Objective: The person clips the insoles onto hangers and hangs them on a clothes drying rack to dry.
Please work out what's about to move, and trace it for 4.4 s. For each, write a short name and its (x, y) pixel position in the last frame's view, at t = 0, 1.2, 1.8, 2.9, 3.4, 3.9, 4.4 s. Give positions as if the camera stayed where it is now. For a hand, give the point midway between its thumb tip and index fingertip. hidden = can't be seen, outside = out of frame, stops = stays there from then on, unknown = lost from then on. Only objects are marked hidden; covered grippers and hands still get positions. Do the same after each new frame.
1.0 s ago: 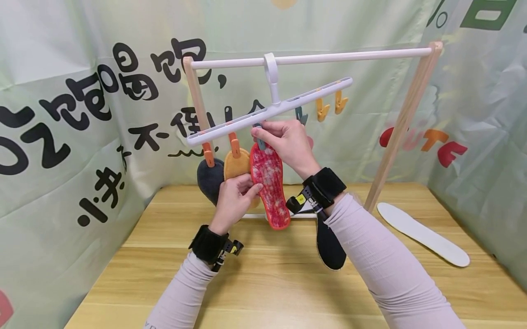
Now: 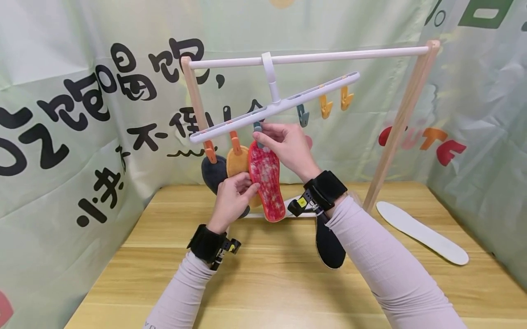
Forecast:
left hand: (263, 184) (258, 184) (260, 188) (271, 193) (275, 196) (279, 199) (287, 203)
right hand: (260, 131) (273, 141) (287, 150) (298, 166) (301, 173) (304, 179) (307, 183)

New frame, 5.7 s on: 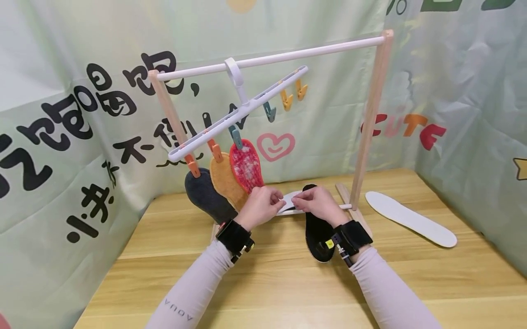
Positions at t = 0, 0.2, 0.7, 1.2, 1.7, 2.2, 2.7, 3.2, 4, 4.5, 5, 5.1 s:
left hand: (289, 203) (289, 201) (285, 199) (281, 201) (277, 202) (276, 206) (277, 210) (278, 209) (277, 207) (278, 212) stops
right hand: (298, 202) (298, 204) (298, 207) (297, 211) (296, 214) (295, 215) (294, 218) (294, 219) (293, 215) (292, 211) (294, 206) (294, 205)

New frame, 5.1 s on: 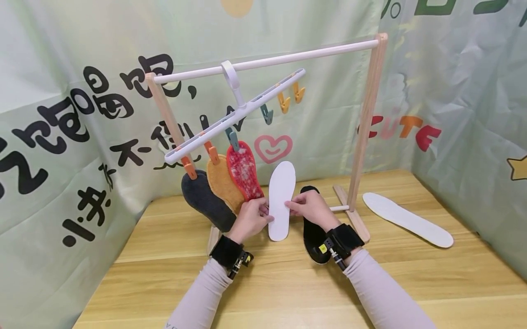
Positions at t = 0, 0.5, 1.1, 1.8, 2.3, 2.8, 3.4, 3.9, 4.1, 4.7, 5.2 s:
left hand: (277, 216) (278, 218) (281, 220) (283, 219) (283, 218) (282, 205) (280, 202) (279, 200) (279, 200) (277, 198) (276, 195)
right hand: (291, 207) (295, 200) (296, 193) (297, 188) (296, 188) (296, 188) (295, 187) (295, 186) (294, 186) (294, 179) (293, 159)

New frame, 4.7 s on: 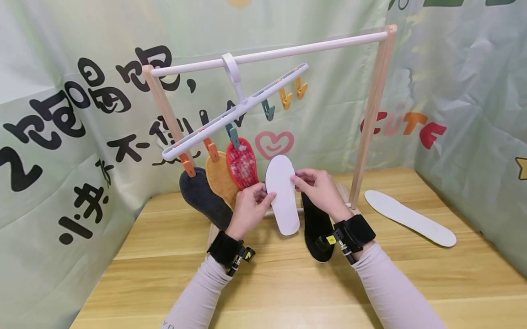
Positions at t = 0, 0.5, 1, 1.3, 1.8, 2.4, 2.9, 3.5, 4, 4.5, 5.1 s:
small white insole: (282, 195) (282, 190) (282, 186) (281, 184) (281, 182) (280, 180) (281, 180) stops
left hand: (278, 196) (277, 193) (277, 189) (277, 187) (276, 184) (276, 182) stops
right hand: (296, 177) (295, 156) (290, 137) (285, 126) (277, 110) (274, 103) (273, 101) (272, 104) (270, 112) stops

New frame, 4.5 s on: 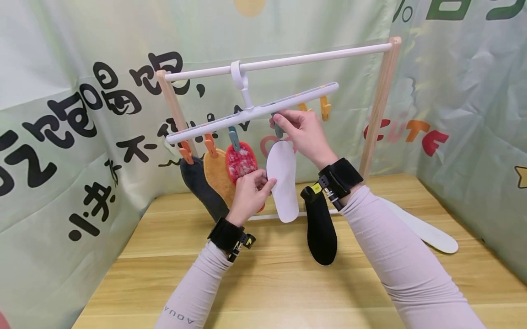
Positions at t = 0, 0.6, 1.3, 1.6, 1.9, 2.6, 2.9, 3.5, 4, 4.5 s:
small white insole: (282, 181) (282, 180) (284, 180) (284, 179) (284, 179) (284, 178) (284, 177) (282, 175) (280, 173) (279, 171)
right hand: (277, 119) (277, 118) (278, 118) (278, 118) (278, 119) (278, 119) (278, 119) (277, 120) (277, 121) (284, 131)

